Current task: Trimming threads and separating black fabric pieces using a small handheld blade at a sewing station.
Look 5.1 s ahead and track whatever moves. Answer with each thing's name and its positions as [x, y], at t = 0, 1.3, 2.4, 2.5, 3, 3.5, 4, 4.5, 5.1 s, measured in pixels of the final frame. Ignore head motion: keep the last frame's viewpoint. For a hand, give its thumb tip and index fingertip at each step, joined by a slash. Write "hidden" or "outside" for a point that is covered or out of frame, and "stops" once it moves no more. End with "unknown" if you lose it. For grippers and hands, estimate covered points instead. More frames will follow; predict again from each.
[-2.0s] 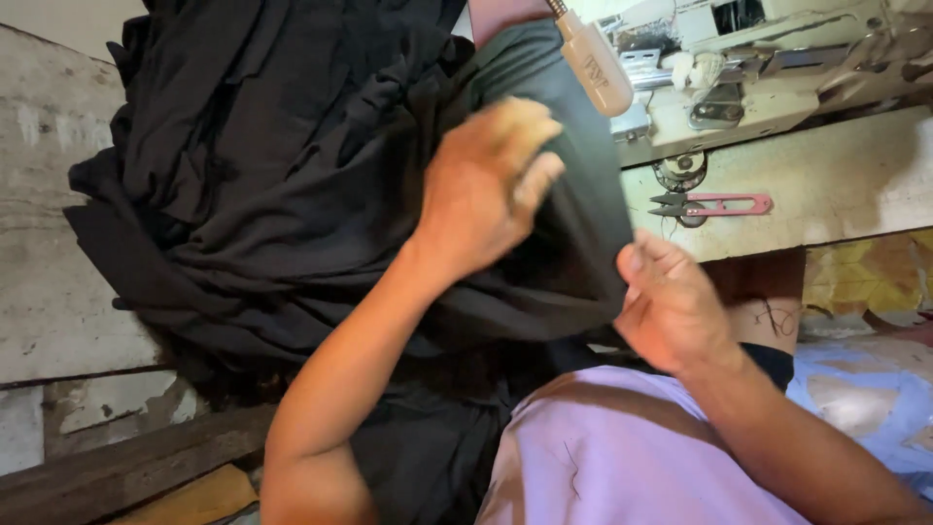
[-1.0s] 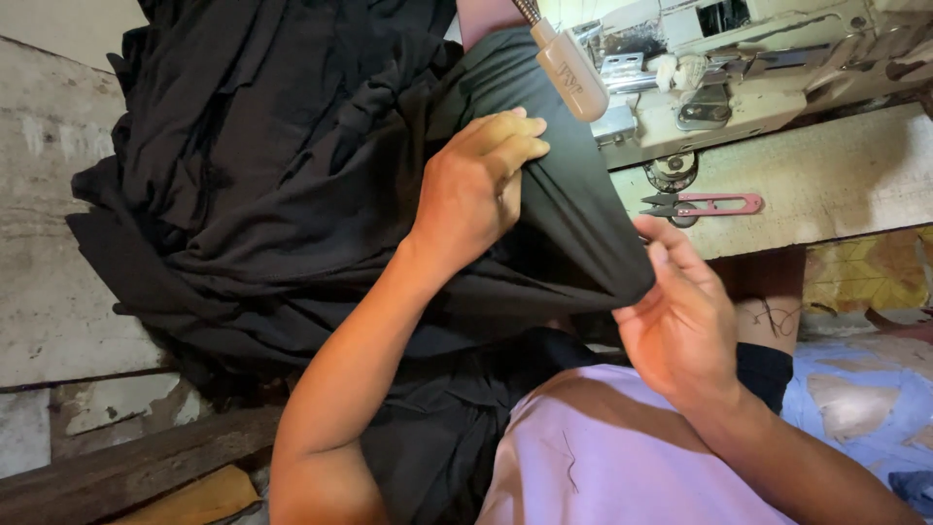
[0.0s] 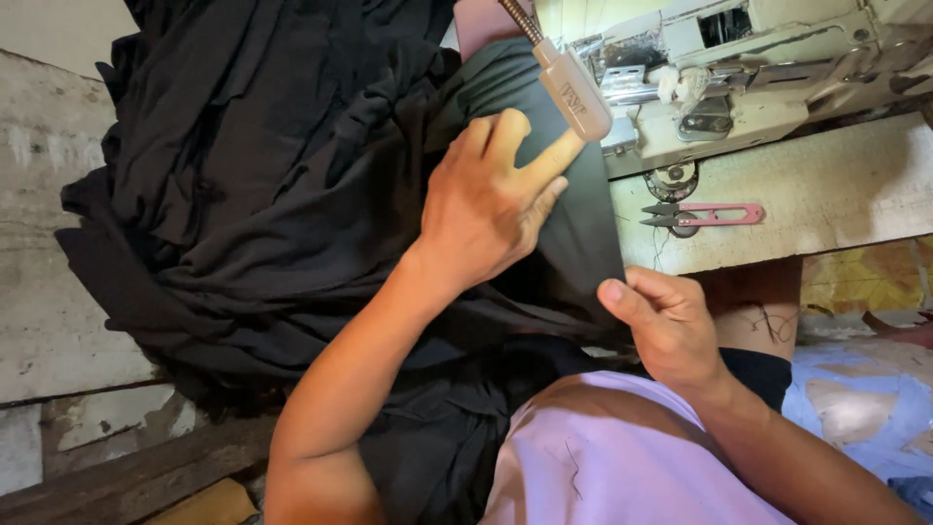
black fabric garment piece: [561, 226] [507, 168] [511, 210] [509, 206] [521, 206] [512, 205] [517, 210] [487, 172] [441, 213]
left hand: [555, 177]/[577, 130] [462, 218]/[454, 202] [591, 376]/[596, 367] [595, 378]/[598, 369] [592, 321]/[579, 317] [404, 178]/[394, 185] [435, 170]/[413, 184] [404, 57]/[380, 80] [345, 261]/[333, 278]
right hand: [602, 284]/[657, 312] [593, 160]/[606, 202] [589, 244]/[576, 255] [622, 248]/[601, 268] [643, 246]/[619, 231] [628, 254]/[610, 233] [613, 287]/[580, 265] [585, 182]/[566, 173] [477, 341]/[493, 253]

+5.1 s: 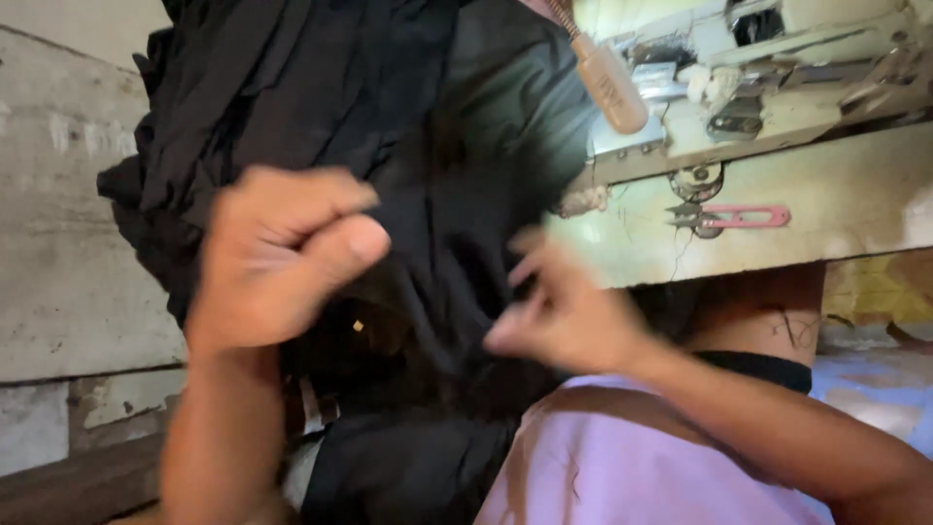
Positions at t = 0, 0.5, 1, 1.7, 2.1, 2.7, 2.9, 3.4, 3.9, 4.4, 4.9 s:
black fabric garment piece: [474, 197] [484, 135] [519, 205] [585, 214] [566, 215] [543, 177] [541, 161] [504, 186] [487, 171] [481, 154] [497, 164]
pink thread snips: [729, 216] [729, 216] [729, 216] [729, 216] [729, 216] [729, 216] [729, 216] [729, 216] [733, 234] [736, 246] [599, 210]
left hand: [390, 231]/[373, 251] [474, 271]/[471, 264] [603, 378]/[611, 372] [573, 199]/[578, 162] [538, 147]/[548, 78] [469, 145]/[477, 133] [559, 232]/[559, 216] [459, 153]/[453, 172] [511, 278]/[540, 267] [574, 199]/[568, 188] [571, 232]/[577, 225]
right hand: [500, 328]/[518, 243] [505, 267]/[493, 251] [633, 254]/[618, 254] [663, 260]/[630, 228] [634, 207]/[675, 246] [648, 178]/[641, 191] [654, 174]/[669, 215] [530, 282]/[520, 251] [663, 253]/[662, 231] [770, 265]/[779, 278] [597, 218]/[598, 199]

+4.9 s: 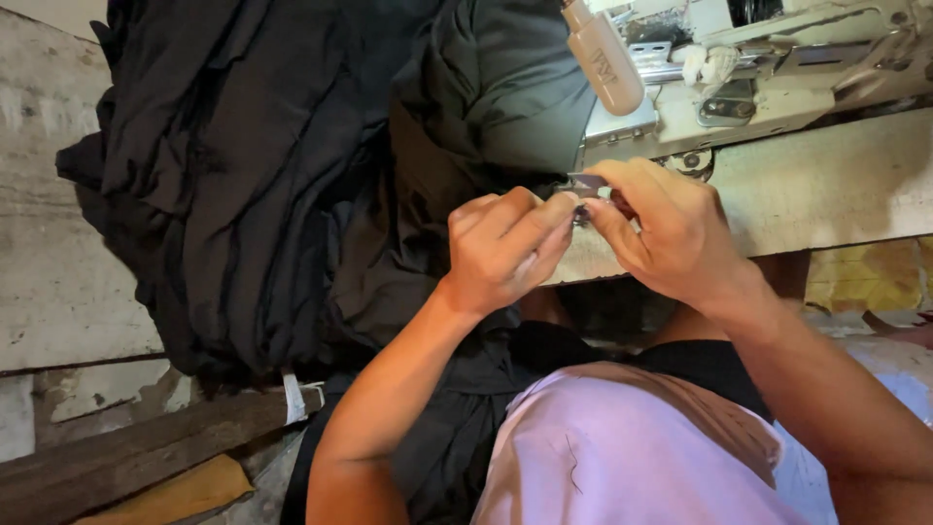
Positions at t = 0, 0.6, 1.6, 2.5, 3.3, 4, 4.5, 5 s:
black fabric garment piece: [488, 139] [489, 186] [562, 178] [540, 153] [512, 126] [509, 133] [499, 180] [520, 184]
pink thread snips: [595, 187] [734, 202] [748, 214] stops
left hand: [565, 211]/[571, 203] [628, 402]/[618, 401] [562, 180]/[585, 140] [531, 68]/[550, 12] [480, 31]/[497, 5] [433, 127]/[430, 138] [537, 401]/[546, 385] [593, 380]/[587, 371]
right hand: [591, 197]/[592, 178] [705, 192]/[716, 175] [624, 184]/[604, 163] [620, 162]/[664, 208] [610, 152]/[648, 198] [638, 147]/[626, 166] [581, 211]/[568, 211] [621, 190]/[611, 176]

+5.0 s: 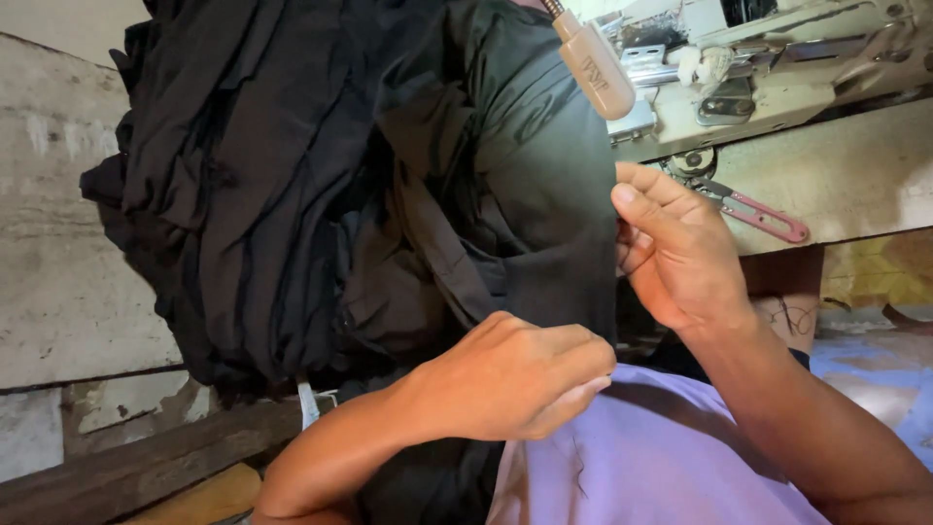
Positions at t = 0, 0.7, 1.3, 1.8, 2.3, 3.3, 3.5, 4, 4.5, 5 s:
black fabric garment piece: [518, 190] [563, 191] [573, 199] [538, 179] [518, 159] [531, 164] [526, 161] [540, 165] [538, 152] [509, 128]
left hand: [595, 380]/[590, 370] [548, 180]/[562, 140] [561, 177]/[600, 122] [532, 97]/[557, 41] [450, 33]/[469, 25] [522, 92]/[545, 40] [524, 65]/[539, 19] [519, 90]/[567, 78] [520, 89]/[552, 50] [445, 195]/[461, 192]
right hand: [617, 191]/[608, 178] [626, 206]/[606, 172] [627, 209]/[605, 213] [611, 166]/[658, 200] [602, 164]/[652, 202] [585, 169]/[621, 202] [596, 176]/[601, 193] [623, 195]/[601, 168] [607, 195]/[630, 234] [606, 168]/[618, 180]

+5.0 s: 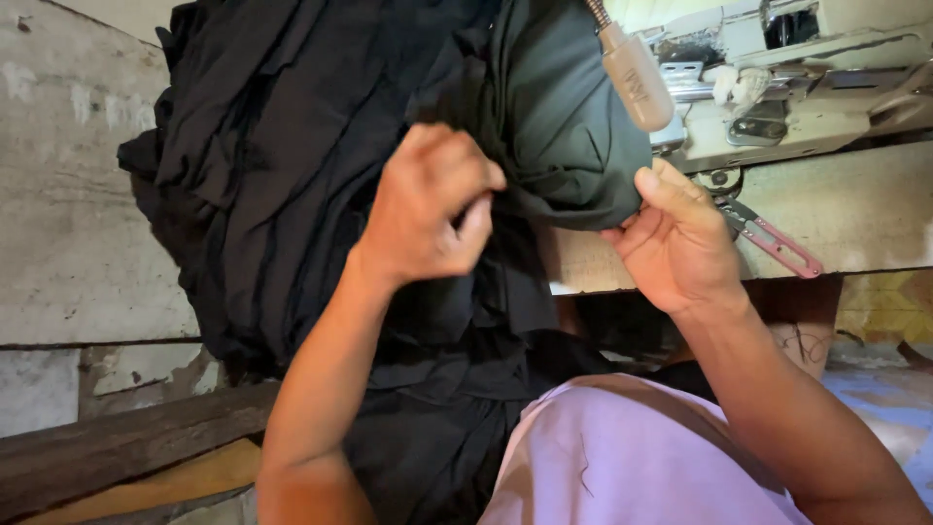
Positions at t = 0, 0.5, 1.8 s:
left hand: [478, 191]/[494, 190] [566, 246]/[577, 247] [527, 101]/[543, 85]
right hand: [639, 178]/[650, 191] [622, 207]/[634, 231] [639, 174]/[625, 182]

